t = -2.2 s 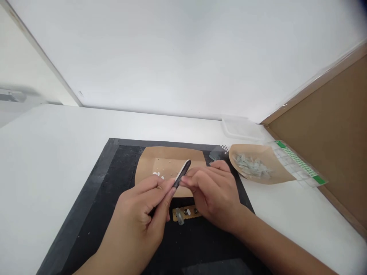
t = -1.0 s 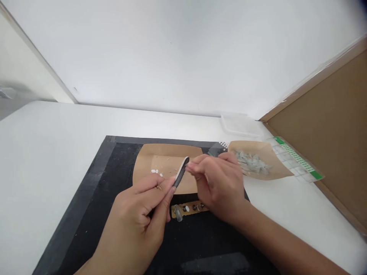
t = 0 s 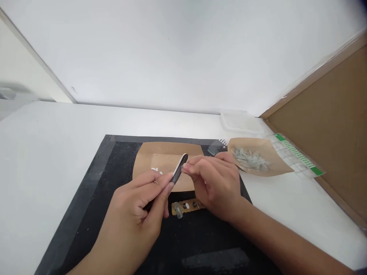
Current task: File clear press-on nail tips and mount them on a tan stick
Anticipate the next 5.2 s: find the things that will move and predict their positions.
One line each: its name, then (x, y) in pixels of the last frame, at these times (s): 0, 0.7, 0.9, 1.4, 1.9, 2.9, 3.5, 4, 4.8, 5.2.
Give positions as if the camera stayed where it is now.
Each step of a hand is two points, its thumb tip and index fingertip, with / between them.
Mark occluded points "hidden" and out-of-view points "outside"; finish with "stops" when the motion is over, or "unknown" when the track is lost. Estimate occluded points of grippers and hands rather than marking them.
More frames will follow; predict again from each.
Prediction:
black nail file: (176, 175) (176, 174) (176, 173) (177, 173) (175, 175) (105, 142) (109, 150) (107, 180) stops
clear press-on nail tip: (182, 168) (181, 172) (183, 170) (176, 180) (178, 175) (188, 166) (194, 170) (197, 169) (187, 182) (185, 188)
left hand: (173, 184)/(172, 208) (171, 182)/(170, 204) (169, 182)/(174, 197) (165, 188)/(176, 186) (169, 187)/(175, 199) (112, 147)/(111, 140) (114, 152)/(115, 150) (116, 149)/(117, 155) (176, 188)/(187, 178) (179, 189)/(184, 198)
right hand: (188, 168)/(191, 181) (185, 168)/(191, 177) (187, 167)/(192, 175) (185, 173)/(187, 185) (187, 169)/(190, 181) (192, 167)/(187, 162) (190, 174)/(197, 168) (191, 174)/(200, 170) (180, 191)/(189, 182) (178, 201)/(188, 190)

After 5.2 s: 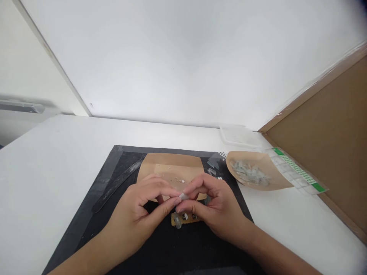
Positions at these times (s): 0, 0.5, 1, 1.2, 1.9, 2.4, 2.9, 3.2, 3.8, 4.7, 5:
clear press-on nail tip: (183, 196) (183, 197) (186, 193) (189, 189) (194, 184) (193, 185) (191, 187) (190, 187) (190, 188) (183, 203) (184, 205)
left hand: (177, 197)/(181, 205) (172, 193)/(179, 201) (154, 175)/(163, 169) (154, 174)/(157, 169) (159, 178)/(160, 177) (160, 184)/(162, 183) (157, 181)/(168, 173) (153, 181)/(164, 178) (161, 185)/(160, 191) (176, 203)/(184, 207) (179, 205)/(183, 209)
right hand: (176, 208)/(186, 198) (176, 206)/(187, 198) (178, 202)/(190, 196) (183, 195)/(195, 191) (188, 188)/(198, 186) (187, 188)/(198, 186) (185, 190)/(196, 189) (184, 191)/(194, 188) (183, 194)/(190, 185) (180, 203)/(188, 198) (175, 214)/(189, 205)

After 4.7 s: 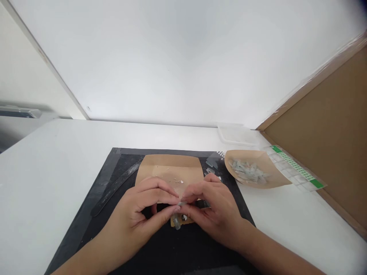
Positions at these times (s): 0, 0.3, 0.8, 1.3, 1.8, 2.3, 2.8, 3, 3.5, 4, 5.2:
black nail file: (114, 188) (114, 188) (114, 188) (114, 188) (114, 188) (125, 176) (125, 177) (119, 166) (173, 189) (171, 193) (177, 186)
clear press-on nail tip: (181, 203) (182, 206) (180, 211) (178, 208) (193, 176) (197, 170) (198, 168) (193, 176) (184, 181) (182, 179) (184, 175)
left hand: (174, 204)/(182, 207) (177, 206)/(181, 210) (180, 209)/(171, 206) (177, 202)/(163, 208) (131, 168)/(123, 167) (127, 177)/(123, 185) (123, 176)/(118, 181) (124, 168)/(118, 169) (172, 192)/(170, 208) (172, 197)/(165, 222) (172, 196)/(165, 220)
right hand: (178, 204)/(186, 199) (173, 215)/(186, 205) (170, 241)/(182, 203) (173, 220)/(180, 204) (196, 179)/(191, 175) (199, 173)/(196, 173) (201, 174)/(198, 172) (195, 180)/(193, 179) (189, 185)/(189, 192) (185, 183)/(186, 195) (185, 178)/(190, 192)

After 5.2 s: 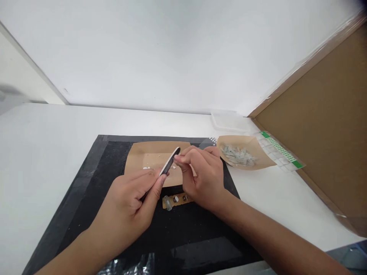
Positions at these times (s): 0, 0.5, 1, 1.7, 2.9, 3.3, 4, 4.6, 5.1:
black nail file: (166, 168) (163, 167) (165, 167) (166, 167) (164, 166) (164, 164) (103, 155) (102, 170) (102, 170)
clear press-on nail tip: (175, 159) (172, 161) (176, 157) (174, 161) (170, 164) (170, 163) (173, 166) (171, 176) (171, 183)
left hand: (162, 179)/(155, 202) (161, 178)/(154, 203) (162, 179)/(157, 203) (161, 182)/(161, 200) (161, 179)/(158, 200) (160, 177)/(155, 200) (108, 155)/(108, 158) (156, 175)/(160, 173) (169, 185)/(172, 180)
right hand: (176, 162)/(181, 175) (175, 162)/(178, 174) (179, 158)/(181, 168) (177, 162)/(181, 175) (176, 162)/(177, 175) (176, 160)/(179, 173) (178, 165)/(186, 172) (178, 174)/(187, 187) (179, 186)/(189, 200)

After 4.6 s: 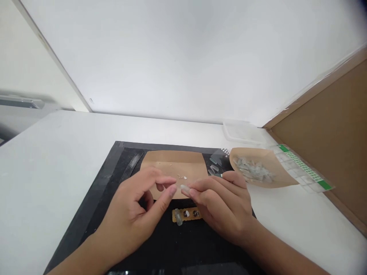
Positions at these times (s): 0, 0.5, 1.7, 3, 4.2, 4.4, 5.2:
clear press-on nail tip: (185, 189) (186, 197) (184, 198) (182, 194) (178, 189) (179, 190) (182, 192)
left hand: (170, 187)/(174, 185) (183, 199)/(186, 194) (183, 198)/(181, 198) (175, 200)/(183, 201) (159, 205)/(175, 201) unknown
right hand: (193, 188)/(201, 203) (195, 202)/(204, 217) (178, 206)/(189, 193) (185, 195)/(189, 193) (189, 190)/(185, 191) (190, 189)/(187, 191) (189, 189)/(190, 194)

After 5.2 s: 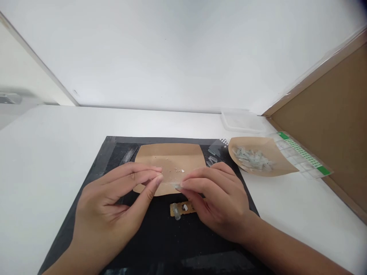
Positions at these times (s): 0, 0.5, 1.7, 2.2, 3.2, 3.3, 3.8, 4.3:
clear press-on nail tip: (178, 187) (180, 186) (178, 188) (187, 176) (200, 165) (201, 166) (198, 206) (202, 207)
brown paper tray with white bits: (170, 169) (170, 169) (170, 169) (170, 169) (170, 169) (170, 169) (171, 167) (166, 159)
left hand: (157, 180)/(162, 180) (156, 177)/(166, 172) (161, 182)/(171, 182) (153, 174)/(159, 171) (164, 186)/(170, 187) (163, 185)/(169, 188) (163, 190)/(166, 194) (162, 183)/(164, 186)
right hand: (186, 184)/(186, 189) (184, 184)/(187, 187) (182, 187)/(188, 192) (189, 178)/(185, 171) (198, 172)/(195, 160) (199, 175)/(197, 161) (197, 232)/(195, 202) (202, 229)/(197, 199)

